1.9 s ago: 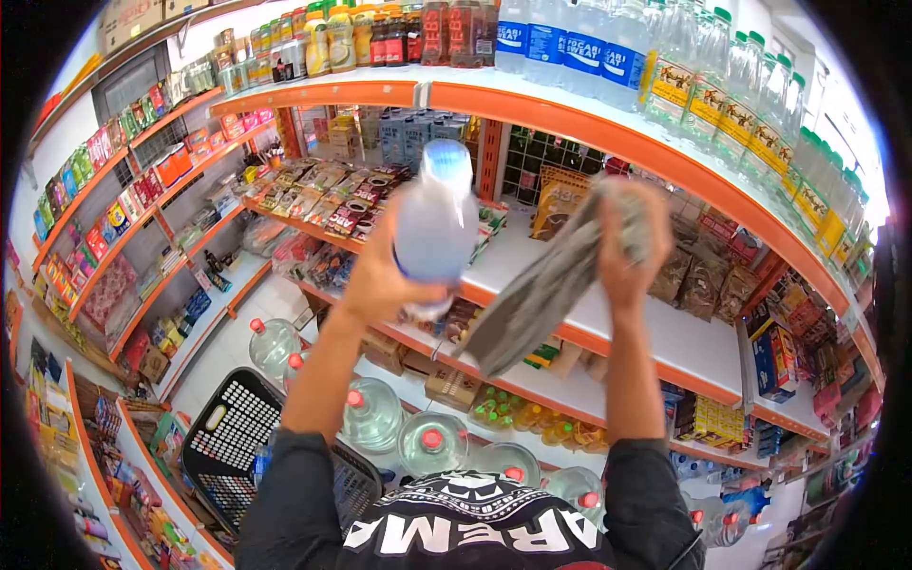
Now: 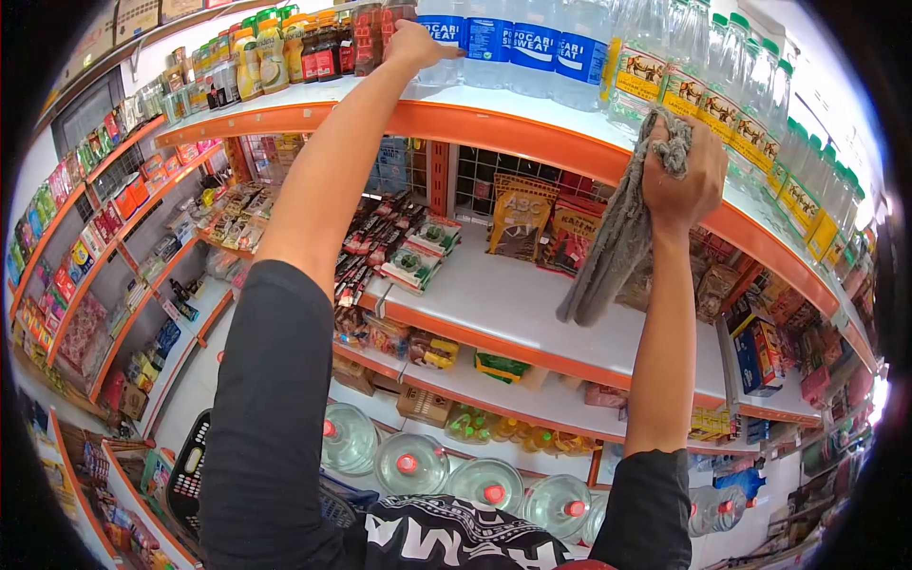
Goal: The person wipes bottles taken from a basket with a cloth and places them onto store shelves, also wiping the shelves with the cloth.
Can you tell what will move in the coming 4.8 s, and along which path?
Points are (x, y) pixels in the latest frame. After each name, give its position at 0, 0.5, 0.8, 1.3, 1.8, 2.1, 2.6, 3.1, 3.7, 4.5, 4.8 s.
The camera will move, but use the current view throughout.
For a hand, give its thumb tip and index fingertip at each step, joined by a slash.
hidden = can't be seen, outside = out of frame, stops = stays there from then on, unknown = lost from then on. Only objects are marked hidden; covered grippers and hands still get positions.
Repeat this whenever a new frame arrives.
grey cloth: (624, 221) (623, 234) (621, 226) (619, 240) (618, 229) (610, 238) (599, 260) (290, 402) (287, 408) (335, 421) (402, 420)
Pocari Sweat bottle: hidden hidden hidden hidden hidden hidden (266, 484) (266, 484) (275, 488) (280, 444) (376, 442)
left hand: (460, 55)/(412, 42) (455, 60)/(429, 55) (458, 62)/(426, 54) (458, 63)/(430, 59) (454, 65)/(428, 58) (362, 44)/(335, 19) (225, 474)/(219, 471) (268, 520)/(265, 522) (278, 493)/(263, 493) (290, 480)/(270, 450) (370, 488)/(350, 444)
right hand: (662, 121)/(681, 122) (661, 121)/(681, 122) (661, 120)/(683, 122) (662, 123)/(682, 122) (662, 125)/(682, 124) (660, 122)/(681, 122) (657, 159)/(666, 148) (284, 362)/(295, 355) (285, 392)/(291, 382) (326, 389)/(326, 388) (381, 398)/(383, 392)

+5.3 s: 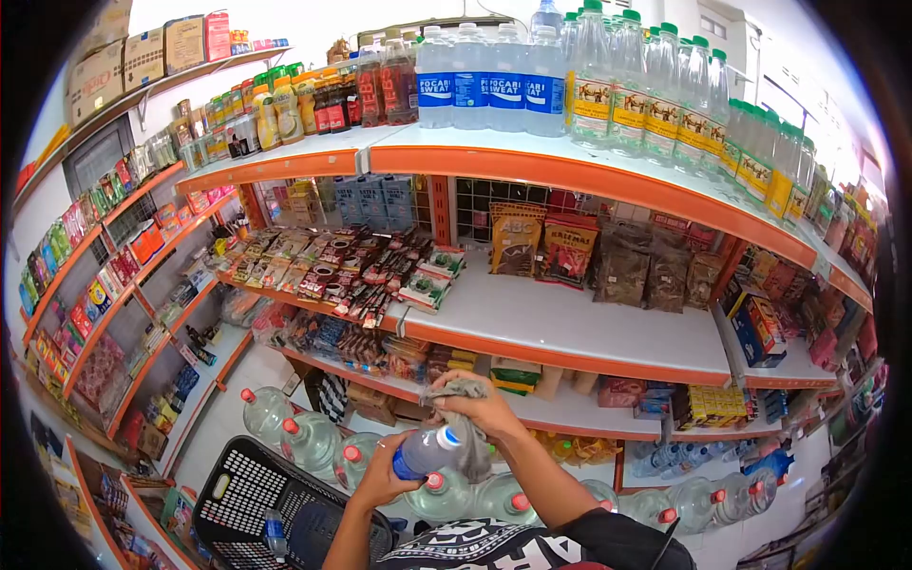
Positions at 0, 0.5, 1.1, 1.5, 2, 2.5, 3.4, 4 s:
grey cloth: (467, 425) (451, 426) (505, 404) (617, 258) (640, 238) (639, 239) (634, 242) (634, 247)
Pocari Sweat bottle: (425, 452) (374, 375) (430, 345) (404, 186) (453, 83) (512, 90) stops
left hand: (424, 479)/(411, 433) (403, 404)/(400, 384) (453, 378)/(448, 356) (452, 240)/(407, 189) (485, 106)/(447, 84) (540, 116)/(489, 86) (539, 121)/(489, 99) (532, 121)/(502, 118)
right hand: (436, 403)/(435, 389) (429, 427)/(429, 397) (526, 368)/(522, 349) (676, 162)/(678, 157) (650, 133)/(666, 133) stops

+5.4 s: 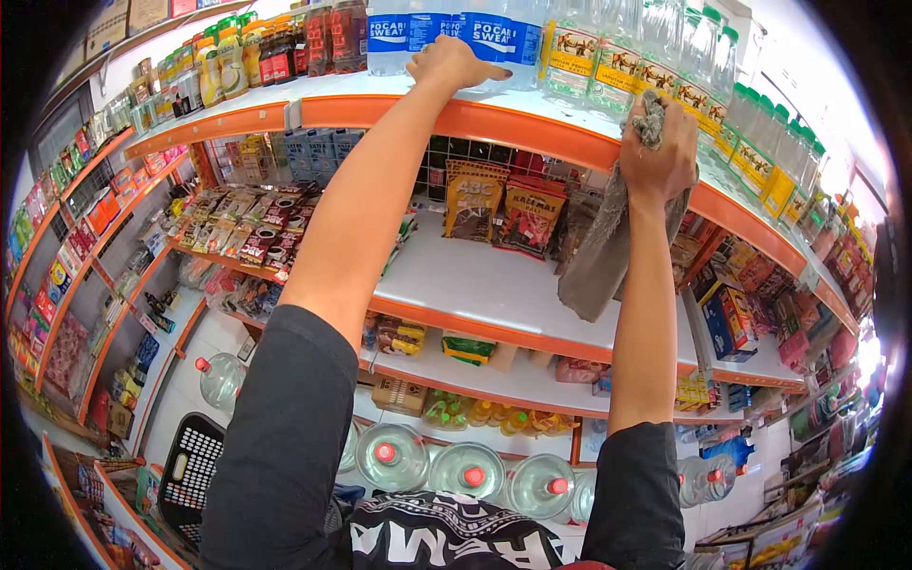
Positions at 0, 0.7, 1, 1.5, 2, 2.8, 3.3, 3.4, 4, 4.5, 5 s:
grey cloth: (606, 235) (602, 232) (600, 237) (553, 280) (312, 316) (333, 367) (296, 406) (257, 425) (359, 438) (417, 442) (460, 401)
Pocari Sweat bottle: hidden hidden (229, 511) (229, 511) (232, 507) (242, 514) (217, 499) (218, 479) (308, 416) (383, 478) (383, 471)
left hand: (505, 81)/(448, 55) (503, 71)/(457, 76) (426, 52)/(390, 39) (217, 487)/(211, 492) (234, 502)/(228, 517) (241, 502)/(244, 519) (222, 511)/(224, 497) (219, 491)/(223, 473) (296, 423)/(293, 395) (390, 505)/(372, 445) (383, 504)/(370, 430)
right hand: (642, 101)/(660, 103) (639, 101)/(659, 99) (641, 102)/(658, 97) (533, 138)/(546, 124) (307, 260)/(326, 243) (323, 309)/(334, 304) (280, 354)/(285, 347) (250, 376)/(255, 363) (346, 435)/(359, 403) (398, 423)/(399, 407) (466, 362)/(471, 353)

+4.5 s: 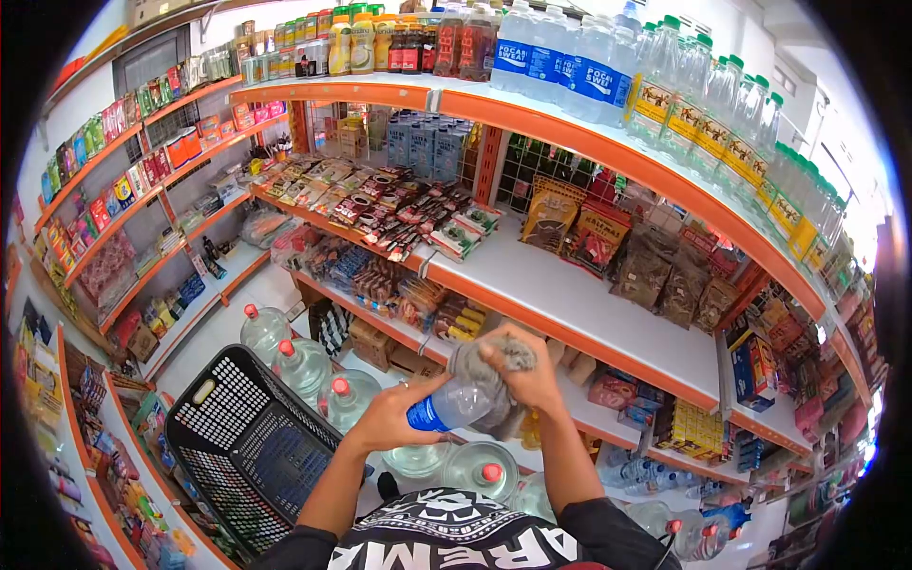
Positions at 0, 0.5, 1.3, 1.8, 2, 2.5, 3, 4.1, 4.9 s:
grey cloth: (492, 373) (539, 339) (664, 232) (663, 231) (663, 231) (663, 236) (663, 236) (661, 241) (661, 248)
Pocari Sweat bottle: (449, 406) (458, 393) (517, 40) (529, 57) (521, 55) stops
left hand: (443, 439)/(443, 378) (442, 431)/(451, 359) (538, 41)/(511, 21) (539, 55)/(520, 40) (527, 50)/(507, 39) (538, 79)/(501, 53) (530, 76)/(517, 61) (508, 77)/(500, 62) (463, 125)/(469, 103)
right hand: (483, 351)/(483, 342) (552, 306)/(555, 303) (697, 141)/(711, 141) unknown

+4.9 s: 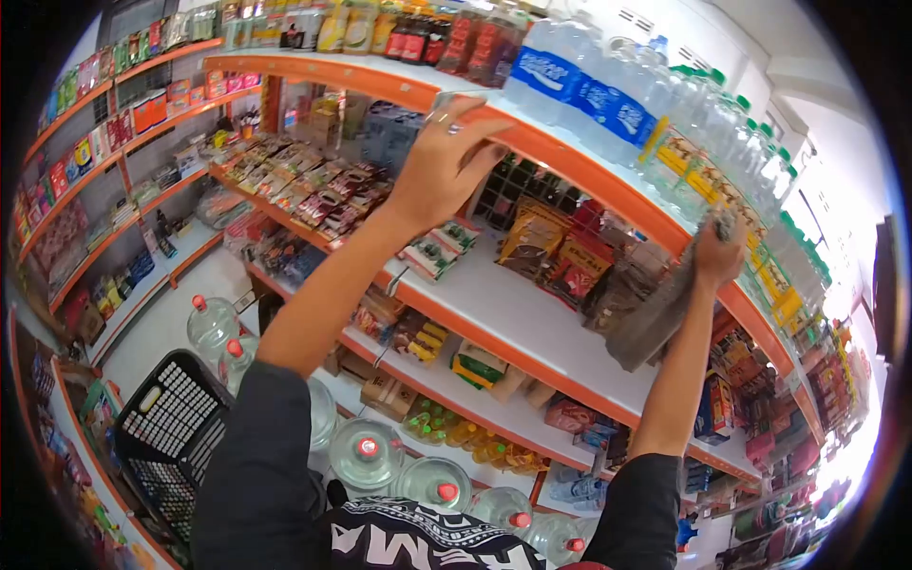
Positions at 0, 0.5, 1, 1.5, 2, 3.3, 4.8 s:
grey cloth: (658, 306) (672, 316) (351, 475) (430, 518) (436, 543) (404, 508) (372, 467)
black plastic basket: (174, 445) (174, 445) (185, 468) (212, 498) (231, 519) (150, 449) (168, 439)
left hand: (490, 152)/(503, 125) (242, 461)/(236, 450) (299, 546)/(283, 522) outside/(271, 561) outside/(282, 567) (222, 524)/(211, 516) (187, 536)/(177, 534)
right hand: (718, 208)/(732, 211) (734, 257)/(740, 266) (366, 470)/(369, 462) (436, 510)/(440, 504) (443, 523)/(447, 519) (393, 494)/(406, 491) (363, 454)/(377, 454)

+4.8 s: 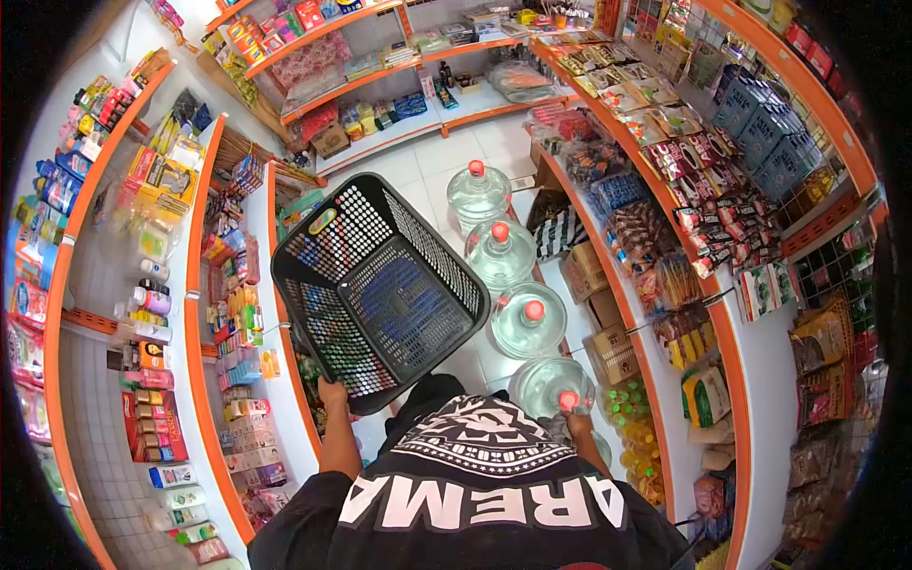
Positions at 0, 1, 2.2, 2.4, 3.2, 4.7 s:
grey cloth: (559, 425) (569, 433) hidden (876, 350) hidden (852, 367)
black plastic basket: (379, 292) (395, 267) (434, 182) stops
left hand: (335, 381)/(325, 372) (333, 331)/(313, 327) (741, 50)/(755, 38) unknown

